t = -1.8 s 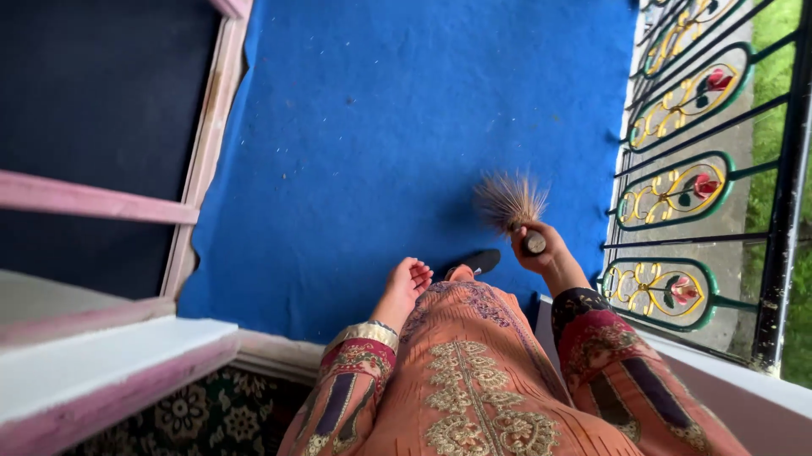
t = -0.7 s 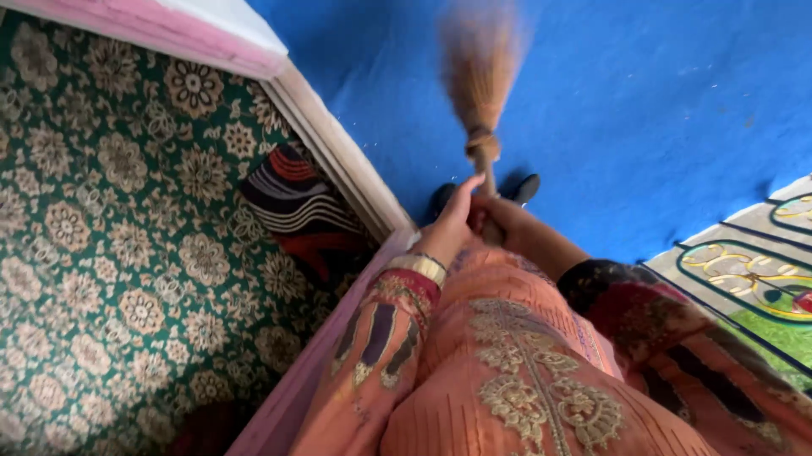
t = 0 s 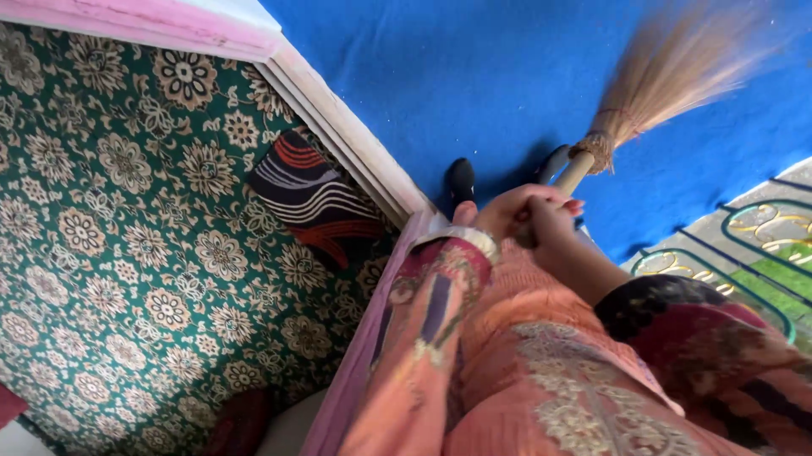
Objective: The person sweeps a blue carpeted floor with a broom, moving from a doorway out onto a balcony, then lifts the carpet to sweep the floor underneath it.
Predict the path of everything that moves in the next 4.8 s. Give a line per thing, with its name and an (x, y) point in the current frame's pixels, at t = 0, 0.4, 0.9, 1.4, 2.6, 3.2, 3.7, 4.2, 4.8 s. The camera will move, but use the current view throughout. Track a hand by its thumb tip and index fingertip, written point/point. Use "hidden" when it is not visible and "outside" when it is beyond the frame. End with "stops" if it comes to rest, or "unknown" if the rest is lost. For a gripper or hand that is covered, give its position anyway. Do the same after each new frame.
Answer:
straw hand broom: (605, 137) (412, 166) (409, 164) (420, 133) (368, 132) (373, 126) (308, 94) (324, 50) outside
left hand: (550, 195)/(567, 201) (463, 212)/(459, 217) (429, 224)/(428, 235) (417, 195)/(426, 202) (384, 180)/(386, 194) (389, 171)/(387, 181) (378, 125)/(378, 135) (339, 89)/(344, 100) outside
right hand: (529, 203)/(527, 208) (451, 242)/(456, 243) (397, 250)/(400, 251) (409, 218)/(413, 219) (371, 202)/(373, 207) (367, 196)/(370, 201) (343, 140)/(348, 142) (288, 155)/(288, 155) (313, 32)/(313, 35)

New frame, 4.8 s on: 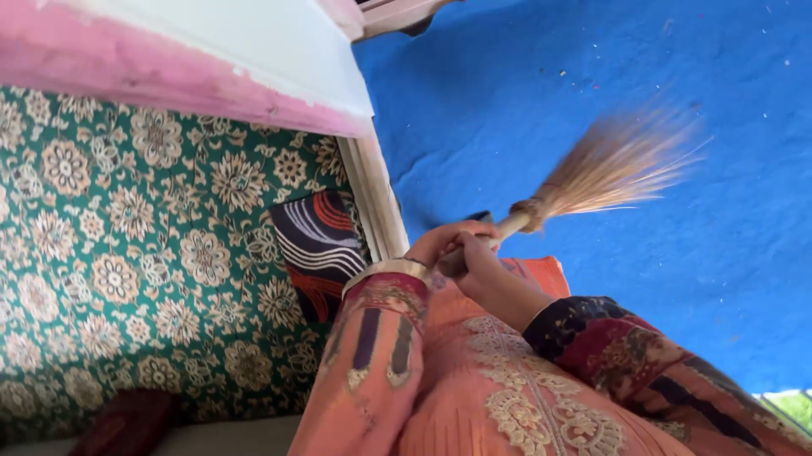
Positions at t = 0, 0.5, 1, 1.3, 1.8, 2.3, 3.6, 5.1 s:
straw hand broom: (543, 205) (608, 185) (522, 142) (511, 111) (484, 67) (495, 64) (449, 38) (500, 80)
bright blue carpet: (634, 203) (634, 203) (634, 203) (634, 203) (634, 203) (634, 203) (634, 203) (549, 159)
left hand: (490, 218)/(491, 222) (450, 149)/(429, 126) (409, 68)/(413, 75) (408, 29)/(410, 45) outside outside/(439, 18) (384, 76)/(381, 72) (436, 108)/(433, 104)
right hand: (454, 237)/(454, 241) (572, 165)/(575, 170) (499, 106)/(498, 105) (486, 65)/(486, 61) outside (547, 14)/outside (413, 19)/(413, 21) (480, 85)/(482, 94)

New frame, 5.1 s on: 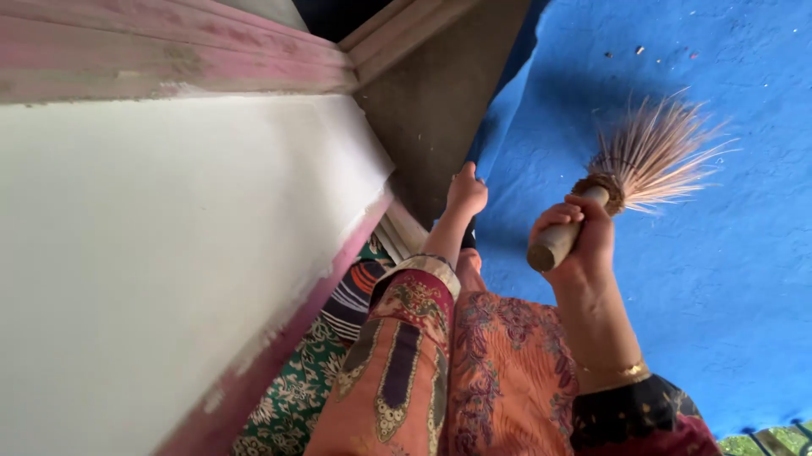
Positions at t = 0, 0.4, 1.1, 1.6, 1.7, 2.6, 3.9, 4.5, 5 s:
straw hand broom: (609, 186) outside outside outside outside outside outside outside outside
bright blue carpet: (672, 228) outside outside outside outside hidden hidden hidden hidden
left hand: (480, 174)/(474, 166) (549, 182)/(542, 178) (695, 189)/(679, 194) (753, 268)/(748, 272) outside/(800, 283) outside outside outside outside
right hand: (572, 196)/(581, 212) outside outside outside outside outside outside outside outside

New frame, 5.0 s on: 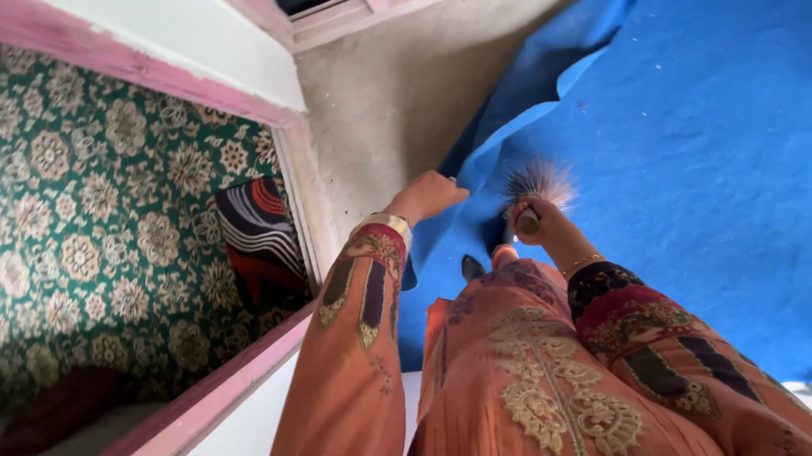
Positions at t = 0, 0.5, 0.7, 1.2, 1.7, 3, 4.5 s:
straw hand broom: (533, 196) (494, 155) (407, 116) (336, 64) outside (333, 10) (343, 14)
bright blue carpet: (647, 177) (596, 101) (545, 77) (524, 77) (510, 51) (549, 194) (549, 194)
left hand: (453, 192)/(453, 192) (376, 91)/(376, 83) (333, 33)/(337, 11) (300, 67)/(298, 65) (310, 93)/(304, 90) (284, 78)/(289, 82) (298, 51)/(305, 66)
right hand: (519, 195)/(526, 202) (458, 158)/(463, 162) (394, 123)/(400, 129) (328, 70)/(339, 75) outside/(286, 5) (302, 25)/(305, 36) (372, 33)/(355, 38)

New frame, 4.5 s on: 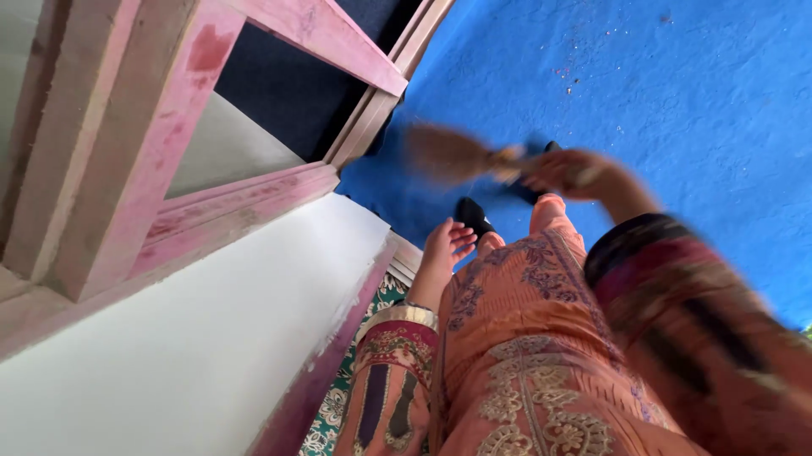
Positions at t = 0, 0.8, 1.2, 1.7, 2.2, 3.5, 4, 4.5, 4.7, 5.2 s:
straw hand broom: (488, 161) (468, 157) outside (610, 7) outside outside outside outside outside outside
left hand: (448, 221)/(461, 227) (474, 177)/(489, 191) (502, 75)/(514, 83) (535, 60)/(543, 71) outside outside outside outside outside outside
right hand: (540, 158)/(525, 176) (494, 155)/(496, 160) (595, 46)/(594, 70) (648, 22)/(655, 27) (627, 5)/(626, 16) outside outside outside outside outside

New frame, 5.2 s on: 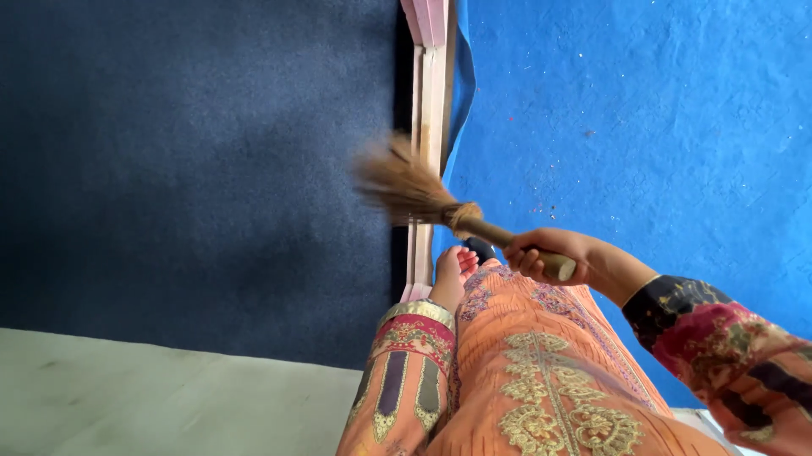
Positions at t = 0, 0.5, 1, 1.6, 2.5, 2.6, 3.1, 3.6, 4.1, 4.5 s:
straw hand broom: (453, 213) (542, 102) (601, 206) (653, 151) (683, 94) (672, 94) (546, 134) (606, 97) (582, 97) (544, 149)
left hand: (459, 246)/(465, 249) (438, 266)/(443, 268) (449, 245)/(452, 247) (485, 213)/(490, 216) (487, 164)/(492, 167) (488, 166)/(493, 169) (502, 187)/(507, 191) (497, 190)/(500, 193) (506, 176)/(508, 180) (504, 185)/(506, 189)
right hand: (511, 242)/(522, 246) (481, 170)/(488, 173) (582, 213)/(596, 223) (630, 144)/(650, 157) (639, 81)/(662, 88) (628, 86)/(649, 94) (561, 197)/(570, 199) (600, 188)/(614, 185) (609, 146)/(616, 151) (565, 216)/(567, 220)

